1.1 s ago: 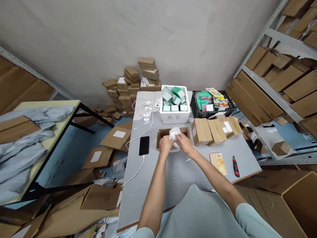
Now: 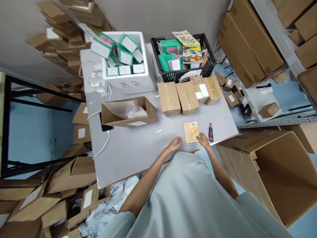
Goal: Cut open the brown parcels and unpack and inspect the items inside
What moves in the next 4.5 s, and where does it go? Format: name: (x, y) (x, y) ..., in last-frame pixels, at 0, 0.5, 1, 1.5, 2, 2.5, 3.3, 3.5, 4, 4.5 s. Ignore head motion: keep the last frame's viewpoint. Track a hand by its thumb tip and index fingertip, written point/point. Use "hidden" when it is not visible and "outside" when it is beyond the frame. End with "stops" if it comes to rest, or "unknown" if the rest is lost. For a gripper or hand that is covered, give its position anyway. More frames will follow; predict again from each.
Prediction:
small yellow book with green title panel: (191, 132) (189, 134) (178, 143) (160, 138) (147, 151) (151, 152) (167, 151) stops
left hand: (186, 141)/(182, 139) (189, 136)/(185, 138) (170, 146)/(171, 145) (151, 151)/(155, 146) (131, 156)/(139, 153) (136, 159)/(145, 153) (156, 153)/(158, 154) (158, 154)/(164, 154) (159, 155)/(163, 154) (156, 154)/(161, 153)
right hand: (197, 136)/(197, 133) (196, 136)/(194, 135) (184, 135)/(182, 140) (167, 148)/(166, 144) (154, 159)/(154, 154) (163, 156)/(163, 155) (177, 147)/(174, 150) (178, 148)/(172, 149) (182, 149)/(177, 150) (181, 147)/(177, 147)

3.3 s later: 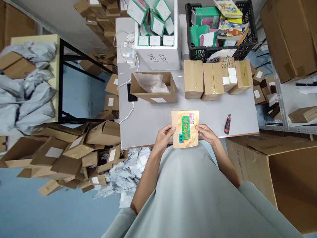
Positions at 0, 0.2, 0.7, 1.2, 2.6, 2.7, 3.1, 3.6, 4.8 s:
small yellow book with green title panel: (185, 129) (187, 131) (188, 133) (186, 132) (177, 132) (177, 130) (176, 131) (175, 133) (178, 136)
left hand: (176, 127)/(176, 130) (178, 128)/(181, 131) (178, 130)/(180, 131) (176, 128)/(178, 129) (165, 127)/(173, 121) (165, 128)/(171, 121) (167, 128)/(173, 120) (168, 129)/(175, 123) (166, 129)/(176, 123)
right hand: (195, 127)/(191, 130) (196, 128)/(189, 129) (201, 130)/(194, 130) (200, 128)/(194, 128) (188, 129)/(190, 129) (190, 127)/(192, 127) (188, 130)/(190, 129) (184, 134)/(187, 132) (186, 135)/(189, 133)

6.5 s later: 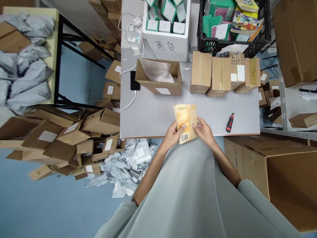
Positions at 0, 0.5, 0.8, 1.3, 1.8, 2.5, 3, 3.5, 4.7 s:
small yellow book with green title panel: (186, 122) (191, 116) (180, 116) (172, 114) (177, 119) (190, 116) (189, 101) (216, 38) (218, 16)
left hand: (185, 125)/(186, 122) (176, 114)/(177, 110) (159, 107)/(164, 109) (138, 111)/(141, 114) (140, 111)/(153, 117) (161, 111)/(174, 112) (185, 97)/(186, 96) (213, 32)/(212, 22) (135, 80)/(138, 80)

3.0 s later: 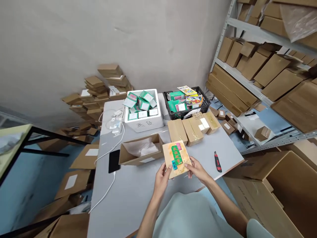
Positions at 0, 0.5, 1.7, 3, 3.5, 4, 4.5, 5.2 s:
small yellow book with green title panel: (177, 159) (180, 110) (177, 100) stops
small brown parcel with yellow tape: (212, 122) (212, 122) (212, 122) (212, 122) (212, 122) (211, 120) (215, 126) (213, 151)
left hand: (173, 164)/(173, 160) (178, 118)/(176, 112) (123, 165)/(125, 162) unknown
right hand: (183, 165)/(183, 160) (189, 114)/(188, 108) (167, 147)/(165, 148) (128, 219)/(136, 213) (200, 156)/(201, 154) (208, 129)/(215, 123) (212, 135)/(220, 129) (213, 167)/(221, 157)

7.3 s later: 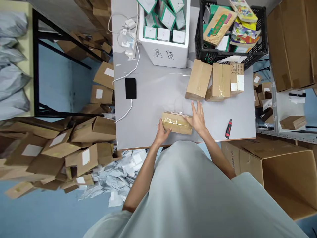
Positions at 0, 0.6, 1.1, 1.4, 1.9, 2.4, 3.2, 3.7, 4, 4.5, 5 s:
left hand: (173, 127)/(161, 117) (173, 126)/(162, 117) (171, 129)/(168, 124) (168, 130)/(166, 125) (173, 136)/(170, 127) (164, 129)/(162, 129) (164, 129)/(167, 130) (165, 129)/(164, 126) (166, 130)/(166, 129) (166, 129)/(165, 128) (166, 122)/(165, 125)
right hand: (182, 116)/(190, 101) (191, 101)/(191, 96) (186, 134)/(189, 123) (191, 122)/(192, 126) (190, 131)/(192, 125) (190, 126)/(192, 132) (185, 138)/(189, 127) (189, 126)/(190, 129) (187, 128)/(190, 124) (190, 125)/(192, 128) (191, 120)/(194, 126)

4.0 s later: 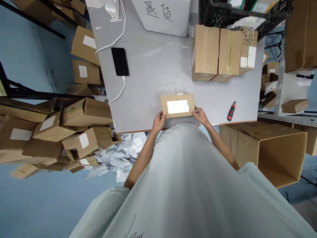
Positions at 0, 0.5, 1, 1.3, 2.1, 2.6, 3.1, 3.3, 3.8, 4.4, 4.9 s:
small brown parcel with yellow tape: (178, 106) (178, 108) (179, 104) (189, 104) (184, 105) (183, 101) (182, 109) (179, 102) (177, 103) (169, 105) (169, 105)
left hand: (166, 112)/(166, 111) (166, 111)/(164, 110) (165, 103)/(164, 106) (170, 101)/(173, 106) (176, 103)/(174, 100) (175, 108)/(171, 104) (169, 97)/(173, 103) (162, 97)/(170, 102) (167, 106)/(167, 103) (157, 103)/(154, 97) (174, 81)/(172, 74)
right hand: (189, 110)/(191, 107) (193, 107)/(194, 110) (194, 101)/(196, 108) (208, 101)/(207, 106) unknown

